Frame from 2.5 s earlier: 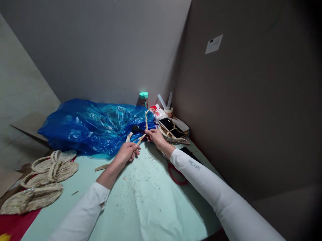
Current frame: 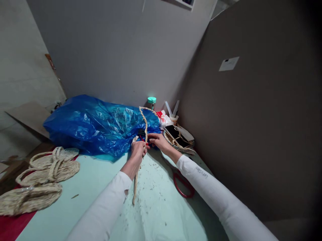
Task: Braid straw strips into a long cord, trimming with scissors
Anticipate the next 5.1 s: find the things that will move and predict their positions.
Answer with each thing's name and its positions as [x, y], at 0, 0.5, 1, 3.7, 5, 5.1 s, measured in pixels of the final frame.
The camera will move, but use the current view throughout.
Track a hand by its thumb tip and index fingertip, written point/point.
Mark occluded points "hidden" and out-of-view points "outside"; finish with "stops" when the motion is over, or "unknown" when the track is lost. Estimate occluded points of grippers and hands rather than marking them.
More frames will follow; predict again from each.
braided straw cord: [146, 134] [146, 137] [148, 137] [154, 140] stops
left hand: [147, 139]/[145, 139] [147, 139]/[145, 139] [146, 140]/[143, 139] [145, 146]/[148, 144] [150, 141]/[148, 140] [150, 143]/[148, 141]
right hand: [151, 141]/[144, 138] [149, 141]/[146, 143] [149, 149]/[147, 147] [161, 113]/[163, 111] unknown

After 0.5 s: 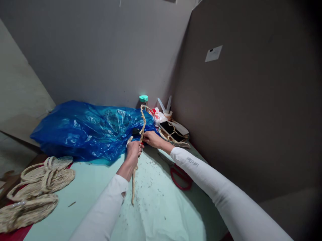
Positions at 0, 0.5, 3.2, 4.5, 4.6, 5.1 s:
braided straw cord: [142, 136] [144, 136] [150, 138] [149, 135] [149, 136] [144, 140]
left hand: [142, 138]/[141, 138] [142, 140]/[139, 138] [141, 145]/[144, 143] [145, 140]/[144, 139] [145, 142]/[143, 140] [146, 161]/[146, 158]
right hand: [145, 140]/[142, 143] [145, 148]/[143, 146] [153, 111]/[155, 109] unknown

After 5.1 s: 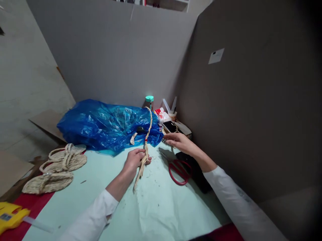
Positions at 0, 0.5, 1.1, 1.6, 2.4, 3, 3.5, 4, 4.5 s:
dried straw strip: hidden hidden hidden hidden hidden [134, 123] [137, 112] [161, 111] [162, 142]
left hand: [146, 155]/[147, 152] [140, 142]/[141, 147] [133, 124]/[136, 121] [130, 117]/[131, 116] [125, 118]/[131, 119] [128, 125]/[131, 114] [128, 122]/[132, 122] [134, 129]/[138, 126] [137, 128]/[139, 131]
right hand: [166, 142]/[162, 139] [174, 141]/[168, 142] [154, 123]/[149, 124] [143, 125]/[139, 125] [140, 126]/[140, 127] [139, 123]/[138, 121] [147, 105]/[146, 107] [181, 103]/[183, 106] [181, 126]/[182, 128]

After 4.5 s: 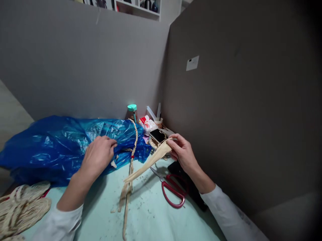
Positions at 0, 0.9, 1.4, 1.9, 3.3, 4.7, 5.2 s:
dried straw strip: [150, 161] [154, 161] [156, 160] [154, 158] [144, 158] [153, 161] [144, 162]
left hand: [119, 147]/[121, 149] [156, 155]/[154, 156] [154, 158]/[153, 155] [150, 155]/[149, 155] [149, 152]/[145, 152] [159, 164]/[157, 157] [150, 168]/[148, 164]
right hand: [168, 140]/[169, 141] [159, 156]/[155, 154] [160, 155]/[157, 154] [169, 162]/[158, 160] unknown

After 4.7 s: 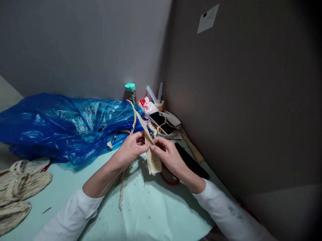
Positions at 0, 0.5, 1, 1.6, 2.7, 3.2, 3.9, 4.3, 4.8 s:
braided straw cord: [134, 126] [134, 126] [134, 126] [134, 126] [132, 135] stops
dried straw strip: [149, 143] [139, 143] [109, 156] [147, 193] [153, 172] [158, 175] [159, 174] [156, 170] [152, 171]
narrow torn straw strip: hidden hidden [169, 146] [186, 159] stops
left hand: [155, 146]/[154, 139] [145, 150]/[144, 146] [113, 142]/[116, 149] [147, 180]/[147, 192] [136, 152]/[133, 149] [136, 152]/[132, 154] [134, 153]/[134, 154] [136, 152]/[135, 153] [134, 152]/[132, 153]
right hand: [151, 147]/[154, 151] [158, 146]/[159, 150] [177, 150]/[177, 160] [137, 156]/[133, 162] [133, 156]/[135, 155] [134, 158]/[136, 159] [141, 155]/[142, 161] [143, 158]/[141, 155] [143, 160]/[137, 157]

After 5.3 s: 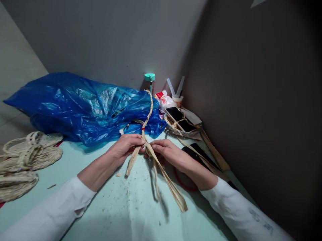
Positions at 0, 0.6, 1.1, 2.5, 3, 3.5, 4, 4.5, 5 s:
dried straw strip: [165, 175] [155, 182] [166, 176] [167, 170] [172, 174] [175, 179] [169, 179] [169, 175] [151, 165]
left hand: [147, 143]/[146, 143] [148, 143]/[145, 144] [145, 142]/[144, 145] [147, 148]/[146, 147] [141, 149]/[139, 157] [142, 148]/[142, 156] [151, 155]/[150, 162] [150, 146]/[149, 145] [147, 147]/[145, 152]
right hand: [151, 147]/[146, 155] [145, 152]/[148, 157] [153, 144]/[155, 153] [145, 145]/[147, 147] [148, 147]/[147, 154] [145, 145]/[148, 154] [146, 145]/[144, 149] [147, 147]/[143, 151] [149, 149]/[148, 149]

